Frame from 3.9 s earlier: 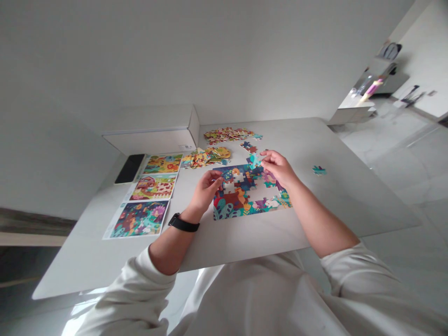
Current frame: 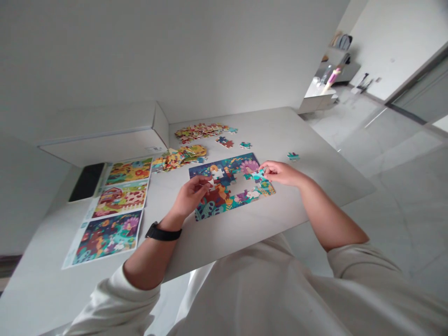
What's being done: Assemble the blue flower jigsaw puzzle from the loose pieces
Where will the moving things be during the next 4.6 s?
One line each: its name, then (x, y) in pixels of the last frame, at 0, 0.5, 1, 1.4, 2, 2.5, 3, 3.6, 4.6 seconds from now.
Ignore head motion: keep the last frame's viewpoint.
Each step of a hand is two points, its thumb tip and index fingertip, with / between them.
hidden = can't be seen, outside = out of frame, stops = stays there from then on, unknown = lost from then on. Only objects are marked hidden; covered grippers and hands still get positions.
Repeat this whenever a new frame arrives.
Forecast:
teal leaf-patterned puzzle piece: (258, 175) (255, 181) (244, 163) (235, 169) (238, 173) stops
left hand: (213, 185)/(211, 181) (213, 185)/(211, 181) (214, 180)/(211, 176) (233, 169)/(227, 166) (231, 172)/(232, 167) (229, 180)/(233, 174) (232, 183)/(234, 176) (231, 183)/(236, 178) (235, 188)/(240, 182)
right hand: (263, 179)/(258, 172) (261, 184)/(257, 179) (248, 168)/(248, 161) (239, 172)/(239, 166) (241, 174)/(238, 169) (245, 173)/(241, 169) (243, 174)/(240, 170) (242, 174)/(239, 172) (242, 178)/(237, 174)

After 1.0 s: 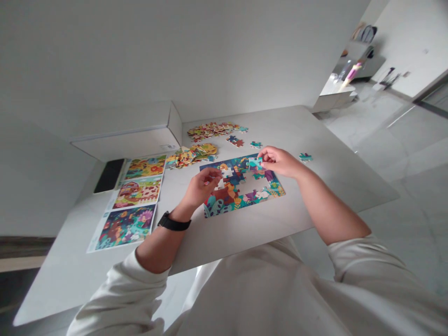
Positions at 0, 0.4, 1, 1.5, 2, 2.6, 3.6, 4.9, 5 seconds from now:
teal leaf-patterned puzzle piece: (255, 162) (246, 167) (248, 171) (248, 174) (248, 175) (248, 174) (246, 173) hidden hidden
left hand: (224, 178)/(221, 173) (243, 168)/(237, 165) (241, 171)/(242, 166) (239, 179)/(243, 172) (241, 182)/(244, 175) (241, 182)/(245, 177) (244, 187)/(249, 181) (231, 172)/(234, 167) (231, 172)/(233, 166)
right hand: (259, 167)/(258, 160) (249, 171)/(250, 165) (251, 173)/(248, 168) (254, 172)/(251, 168) (253, 173)/(250, 169) (252, 173)/(249, 171) (252, 177)/(246, 173) (300, 160)/(306, 150) unknown

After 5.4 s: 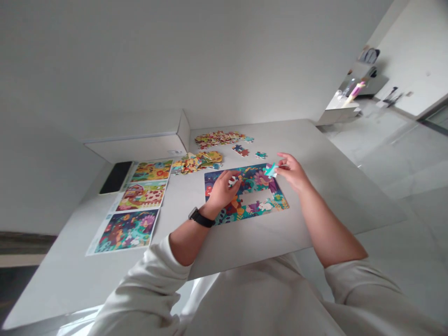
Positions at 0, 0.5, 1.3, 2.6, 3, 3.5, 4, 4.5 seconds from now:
teal and purple puzzle piece: (272, 171) (250, 183) (248, 178) (253, 187) (264, 189) stops
left hand: (239, 181)/(240, 175) (245, 183)/(244, 181) (244, 180)/(240, 177) (252, 189)/(250, 179) (254, 197)/(258, 191) (257, 203)/(264, 199) (260, 211)/(267, 204) (262, 214)/(266, 201)
right hand: (274, 169)/(276, 155) (251, 183)/(251, 169) (251, 184)/(249, 172) (257, 187)/(254, 183) (271, 192)/(271, 190) (269, 194)/(267, 191) (271, 189)/(269, 185) (272, 193)/(270, 187)

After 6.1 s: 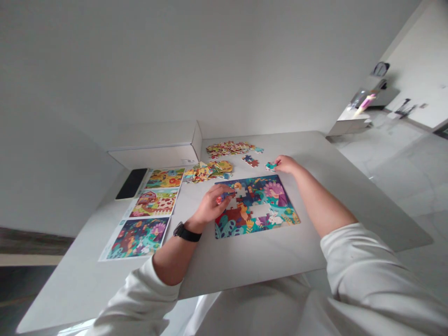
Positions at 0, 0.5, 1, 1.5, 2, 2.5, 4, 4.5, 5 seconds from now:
teal and green puzzle piece: (272, 166) (261, 180) (254, 199) (256, 203) (263, 205) (263, 208) (255, 212) stops
left hand: (230, 197)/(234, 193) (237, 189)/(235, 182) (248, 200)/(244, 192) (251, 204)/(248, 197) (254, 210)/(256, 202) (254, 213)/(259, 207) (247, 204)/(249, 203) (248, 208)/(250, 204) (246, 209)/(251, 206)
right hand: (273, 169)/(274, 166) (264, 181)/(264, 170) (258, 199)/(254, 190) (260, 204)/(256, 195) (268, 208)/(266, 202) (271, 208)/(267, 205) (259, 210)/(257, 206) (258, 206)/(254, 203) (258, 207)/(253, 202)

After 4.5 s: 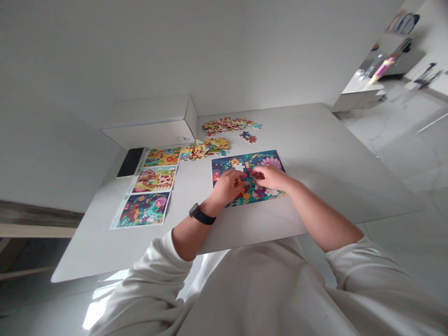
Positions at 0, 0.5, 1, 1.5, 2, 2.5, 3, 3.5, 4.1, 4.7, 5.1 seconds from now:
reddish-brown puzzle piece: (252, 139) (252, 139) (252, 139) (252, 139) (252, 139) (252, 139) (251, 139) (250, 144) (240, 168) (240, 167) (238, 171)
left hand: (244, 182)/(246, 179) (242, 183)/(247, 181) (248, 189)/(249, 186) (248, 192)/(247, 185) (250, 201)/(248, 183) (238, 177)/(239, 171) (232, 171)/(233, 167) (231, 167)/(230, 163) (239, 170)/(232, 163) (228, 161)/(227, 161) (235, 165)/(231, 168)
right hand: (255, 181)/(250, 178) (255, 182)/(250, 177) (255, 186)/(251, 181) (259, 183)/(253, 176) (270, 186)/(264, 172) (264, 155)/(262, 151) (249, 144)/(252, 135) (247, 145)/(251, 142) (241, 165)/(245, 163) (242, 165)/(246, 165) (239, 168)/(242, 167)

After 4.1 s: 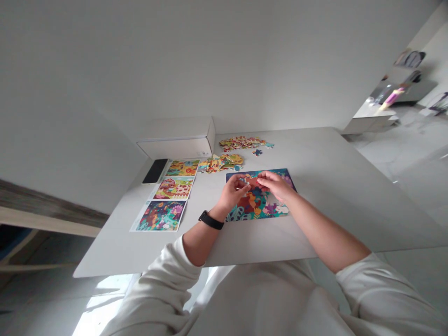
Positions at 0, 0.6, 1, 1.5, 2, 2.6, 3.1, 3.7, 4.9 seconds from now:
reddish-brown puzzle piece: (254, 183) (254, 182) (252, 186) (253, 183) (257, 177) (250, 188) (246, 187) (243, 192) (241, 195)
left hand: (253, 185)/(246, 178) (243, 176)/(242, 176) (250, 180)/(245, 182) (244, 176)/(240, 180) (226, 168)/(226, 172) (250, 183)/(245, 185) (245, 185)/(240, 185) (238, 189)/(237, 190) (237, 195)/(238, 192)
right hand: (256, 180)/(258, 179) (256, 181)/(260, 181) (253, 183)/(256, 182) (253, 184)/(255, 183) (259, 176)/(262, 178) (250, 187)/(252, 188) (252, 186)/(251, 184) (253, 188)/(250, 185) (249, 201)/(242, 198)

